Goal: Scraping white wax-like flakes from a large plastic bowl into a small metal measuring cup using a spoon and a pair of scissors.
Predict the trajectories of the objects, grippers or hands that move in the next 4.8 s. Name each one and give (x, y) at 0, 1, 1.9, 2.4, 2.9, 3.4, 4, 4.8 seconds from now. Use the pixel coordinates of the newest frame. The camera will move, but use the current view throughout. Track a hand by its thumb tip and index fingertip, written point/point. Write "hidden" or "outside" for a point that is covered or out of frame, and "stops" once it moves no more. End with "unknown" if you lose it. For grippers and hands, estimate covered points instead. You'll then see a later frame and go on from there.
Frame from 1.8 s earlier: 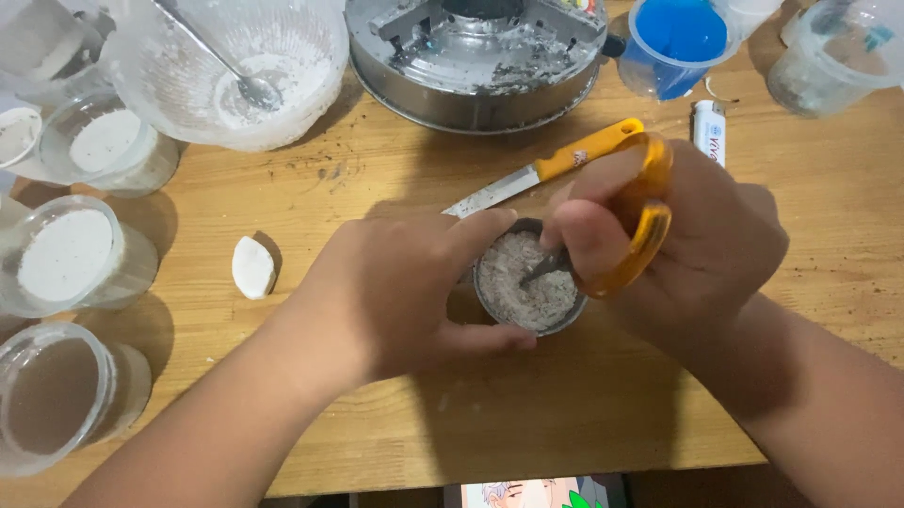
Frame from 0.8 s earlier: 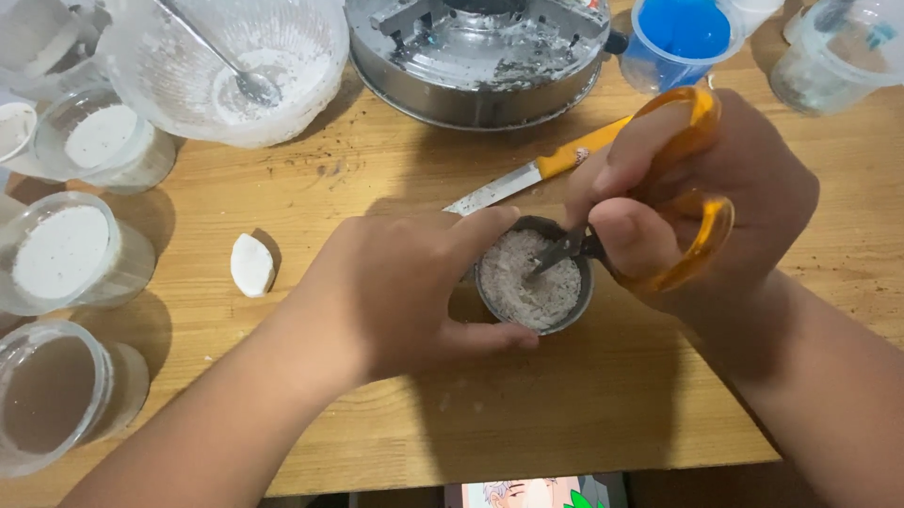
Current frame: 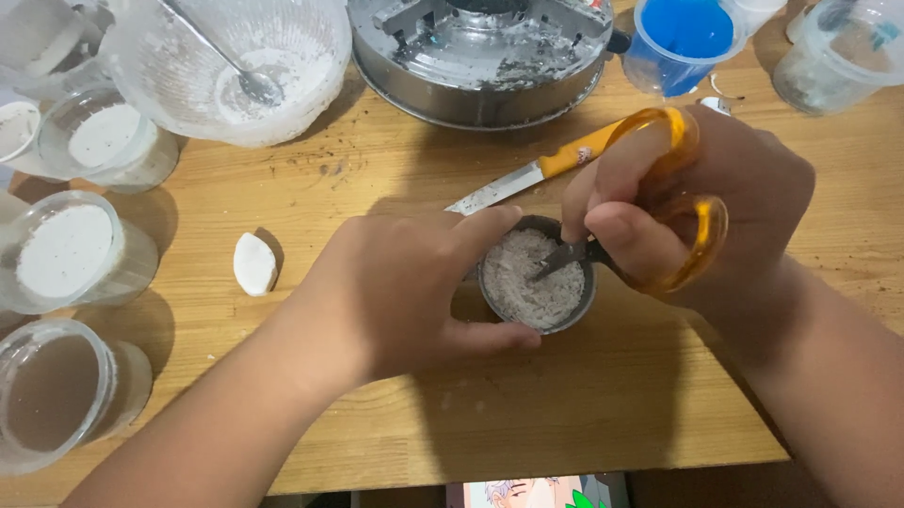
orange-handled scissors: (621, 237) (626, 160) (619, 193) (604, 245) (614, 237) (608, 226) (608, 232) (634, 220)
right hand: (588, 203)/(610, 210) (637, 53)/(628, 116) (592, 122)/(621, 141) (562, 202)/(582, 227) (588, 189)/(588, 216) (582, 177)/(576, 219) (593, 209)/(580, 222) (644, 206)/(599, 183)

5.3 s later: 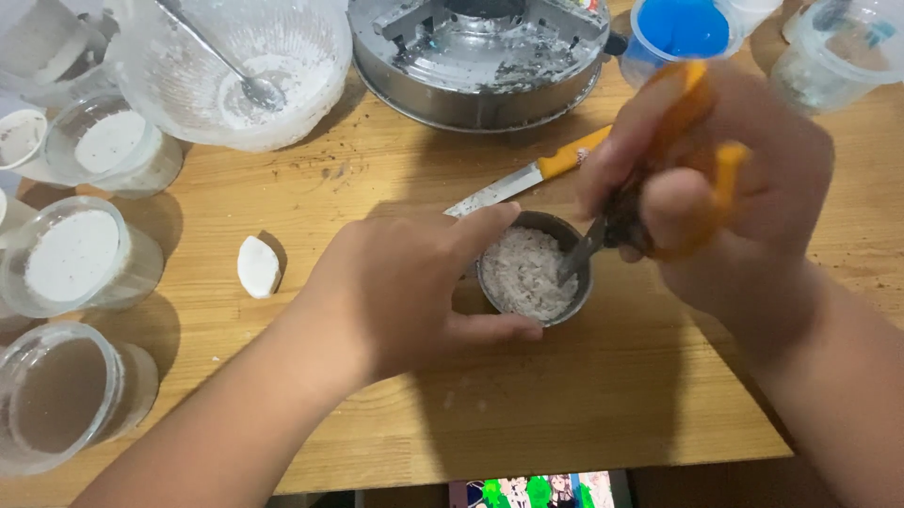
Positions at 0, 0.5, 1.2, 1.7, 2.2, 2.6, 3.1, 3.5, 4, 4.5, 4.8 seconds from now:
orange-handled scissors: (633, 209) (624, 215) (702, 132) (624, 185) (551, 195) (488, 193) (478, 221) (473, 231) (456, 228) (423, 193) (431, 201)
yellow-handled knife: (540, 169) (540, 169) (540, 169) (540, 169) (540, 169) (541, 167) (564, 170) (564, 194) (591, 148) (646, 108) (710, 87)
left hand: (537, 336)/(507, 223) (536, 335)/(511, 224) (536, 336)/(508, 224) (569, 303)/(539, 140) (533, 262)/(554, 185) (493, 221)/(486, 196) (481, 220)/(473, 238) (507, 264)/(413, 184) (465, 195)/(442, 169) (404, 134)/(401, 95) (427, 159)/(387, 134)
right hand: (672, 186)/(611, 165) (631, 182)/(586, 192) (892, 68)/(710, 54) (697, 142)/(570, 126) (547, 184)/(554, 181) (614, 159)/(610, 147) (642, 181)/(625, 147) (637, 198)/(628, 180) (687, 140)/(682, 100) outside/(725, 12) outside/(793, 7)

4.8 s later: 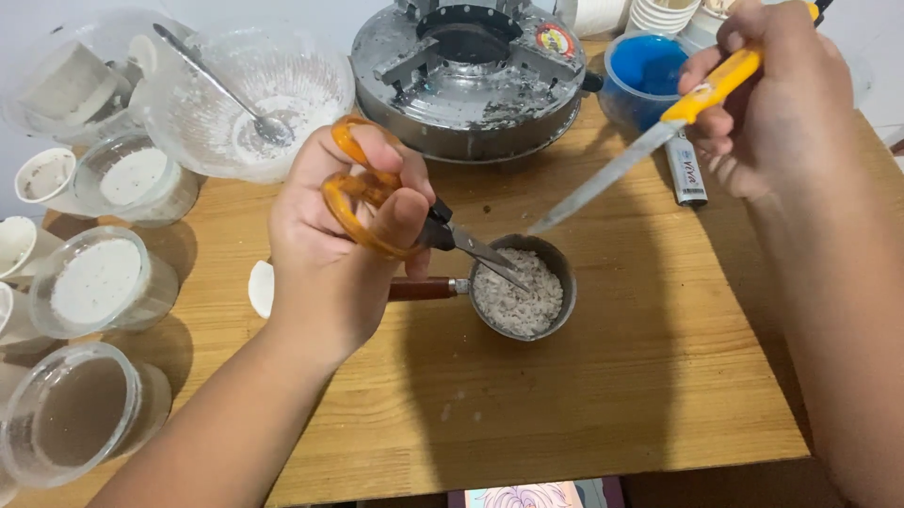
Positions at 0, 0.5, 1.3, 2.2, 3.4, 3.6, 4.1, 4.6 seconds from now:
orange-handled scissors: (424, 226) (420, 234) (409, 232) (415, 237) (408, 252) (405, 245) (405, 259) (404, 260)
yellow-handled knife: (674, 120) (676, 145) (661, 161) (642, 150) (616, 158) (613, 167) (668, 164) (667, 195)
left hand: (420, 190)/(386, 169) (427, 212)/(381, 167) (393, 201)/(368, 159) (402, 212)/(382, 163) (385, 237)/(363, 170) (374, 226)/(351, 165) (407, 272)/(350, 186) (404, 280)/(343, 195)
right hand: (734, 24)/(737, 53) (770, 4)/(755, 50) (728, 29)/(712, 80) (737, 3)/(677, 79) (645, 64)/(632, 111) (651, 61)/(634, 109) outside/(757, 81) (837, 14)/(754, 143)

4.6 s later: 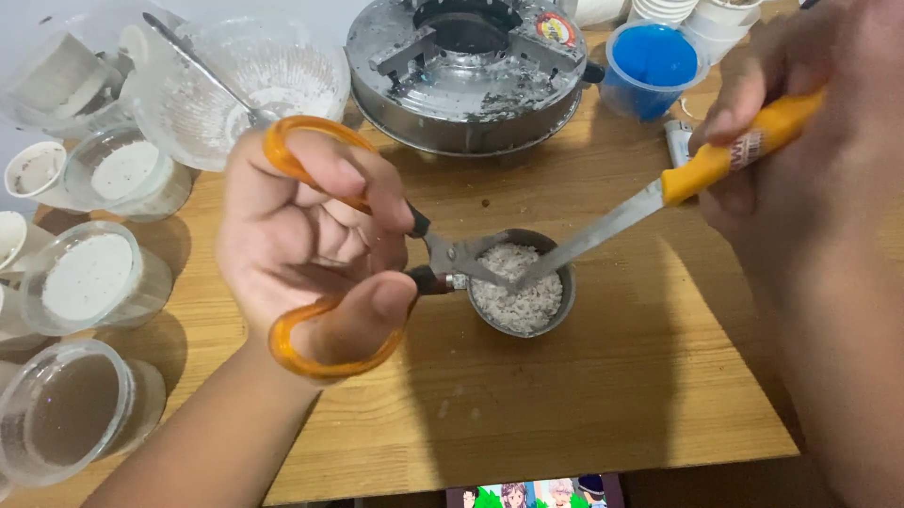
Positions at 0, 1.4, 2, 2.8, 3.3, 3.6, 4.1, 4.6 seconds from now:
orange-handled scissors: (400, 254) (547, 416) (553, 402) (410, 258) (354, 158) (352, 140) (512, 271) (599, 170)
yellow-handled knife: (671, 188) (713, 116) (692, 135) (689, 115) (609, 150) (605, 182) (676, 137) (676, 137)
left hand: (399, 275)/(336, 187) (557, 500)/(587, 499) (564, 480)/(573, 478) (299, 279)/(376, 260) (226, 104)/(279, 102) (288, 126)/(276, 125) (494, 317)/(505, 228) (124, 85)/(64, 73)
right hand: outside/(761, 133) outside/(792, 46) outside/(798, 33) outside/(772, 30) (664, 35)/(683, 71) (640, 113)/(679, 111) (536, 206)/(511, 194) (599, 192)/(604, 180)

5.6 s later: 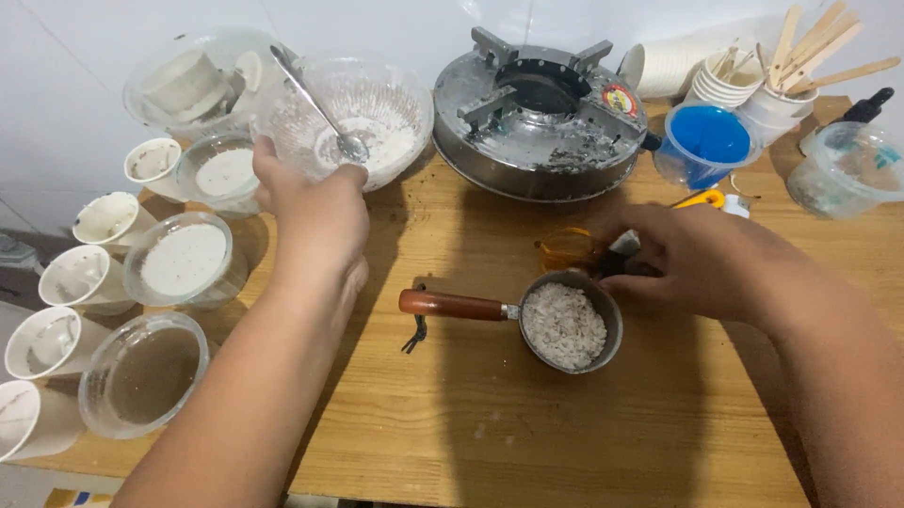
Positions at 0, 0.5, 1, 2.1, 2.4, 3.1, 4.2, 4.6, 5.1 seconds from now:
orange-handled scissors: (605, 258) (613, 257) (613, 259) (614, 257) (618, 260) (708, 269) stops
large clear ribbed plastic bowl: (343, 123) (342, 122) (340, 121) (297, 69) (326, 65) (569, 167) (556, 159) (561, 166) (562, 169)
metal spoon: (319, 107) (319, 107) (319, 107) (292, 57) (346, 51) (600, 117) (621, 178) (626, 180) (617, 201)
left hand: (348, 175)/(256, 140) (337, 181)/(284, 153) (335, 162)/(328, 154) (307, 113)/(254, 125) (295, 119)/(284, 106) (445, 169)/(491, 123) (475, 248)/(471, 115) (463, 164)/(458, 101) (452, 153)/(456, 96)
right hand: (611, 289)/(605, 250) (616, 283)/(626, 255) (619, 281)/(626, 252) (616, 282)/(623, 253) (616, 290)/(610, 245) (767, 135)/(707, 136) (701, 156)/(670, 140) (742, 183)/(685, 186) (721, 193)/(666, 211)

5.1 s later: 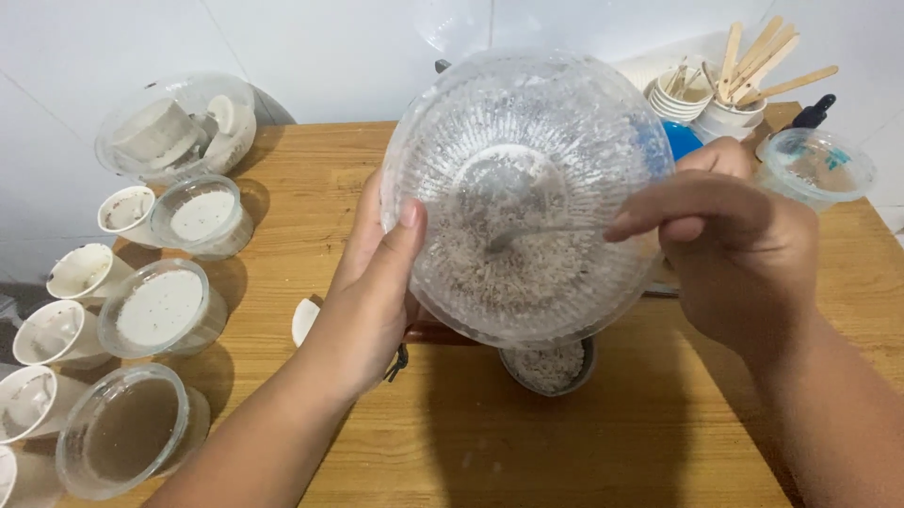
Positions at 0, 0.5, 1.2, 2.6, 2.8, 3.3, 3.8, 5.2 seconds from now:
large clear ribbed plastic bowl: (527, 199) (534, 202) (532, 203) (514, 193) (511, 192) (488, 180) (472, 176) (460, 178)
metal spoon: (579, 229) (577, 204) (599, 212) (578, 224) (577, 250) (628, 206) (583, 239) (622, 246)
left hand: (411, 201)/(418, 140) (415, 205)/(429, 146) (424, 212)/(430, 140) (414, 205)/(414, 142) (406, 201)/(411, 140) (390, 197)/(383, 136) (403, 209)/(374, 153) (388, 194)/(375, 140)
right hand: (672, 218)/(626, 235) (658, 205)/(610, 209) (737, 204)/(674, 205) (665, 243)/(634, 240) (660, 261)/(612, 263) (702, 158)/(677, 197) (645, 188)/(627, 228) (671, 160)/(675, 204)

